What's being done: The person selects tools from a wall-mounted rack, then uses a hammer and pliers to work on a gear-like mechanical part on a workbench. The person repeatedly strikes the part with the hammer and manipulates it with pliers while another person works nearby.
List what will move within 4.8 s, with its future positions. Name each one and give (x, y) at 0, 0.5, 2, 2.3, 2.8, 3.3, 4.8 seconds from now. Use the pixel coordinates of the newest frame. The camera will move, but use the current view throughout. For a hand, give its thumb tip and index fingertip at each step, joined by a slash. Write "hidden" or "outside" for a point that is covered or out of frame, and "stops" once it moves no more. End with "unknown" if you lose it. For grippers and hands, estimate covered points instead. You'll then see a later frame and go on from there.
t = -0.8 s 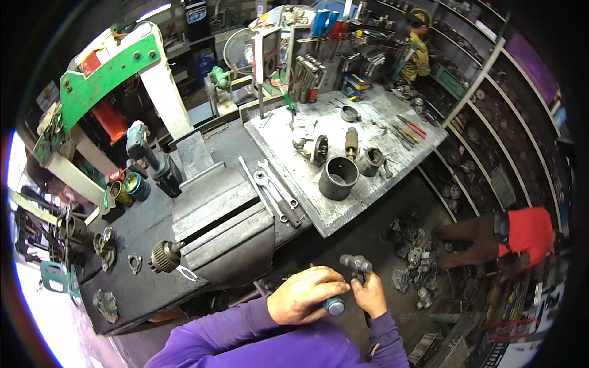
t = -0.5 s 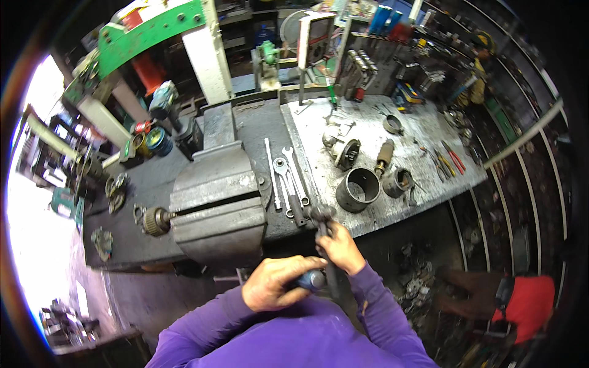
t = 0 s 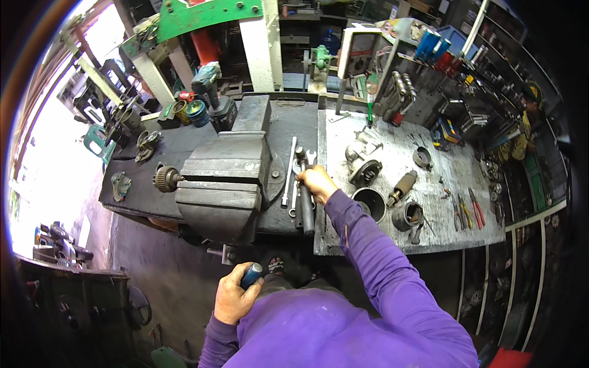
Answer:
ball-peen hammer: (305, 189) (297, 156) (287, 139) stops
blue-handled screwdriver: (249, 277) (253, 251) (421, 38) (404, 38) hidden hidden hidden
geared starter drive with shaft: (167, 178) (167, 178) (167, 178) (167, 178) (167, 178) (168, 178) (178, 183)
steel vise handle: (218, 252) (218, 252) (218, 252) (218, 252) (218, 252) (235, 254) (263, 263)
left hand: (261, 280)/(255, 266) (250, 262)/(256, 226) (246, 321)/(239, 316) (263, 334)/(256, 333) (198, 295)/(190, 291) (173, 195)/(167, 163) (185, 178)/(193, 184)
right hand: (296, 176)/(298, 176) (293, 145)/(296, 140) (409, 33)/(417, 29) (420, 26)/(425, 20) (314, 240)/(311, 227) (254, 279)/(267, 271) (260, 246)/(269, 248)

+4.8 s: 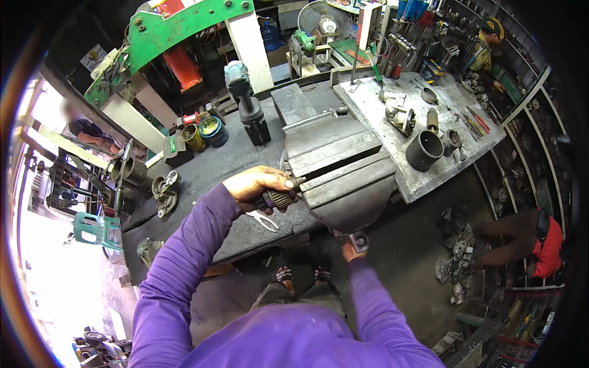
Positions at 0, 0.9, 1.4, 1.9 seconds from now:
geared starter drive with shaft: (278, 195) (260, 198) (225, 249) (206, 256)
steel vise handle: (355, 244) (401, 223) (401, 223) hidden
left hand: (288, 184)/(292, 189) (264, 191)/(276, 183) (214, 241)/(228, 225) (204, 249)/(211, 240)
right hand: (345, 230)/(351, 228) (353, 276)/(354, 269) (274, 257)/(274, 246) (271, 228)/(272, 215)

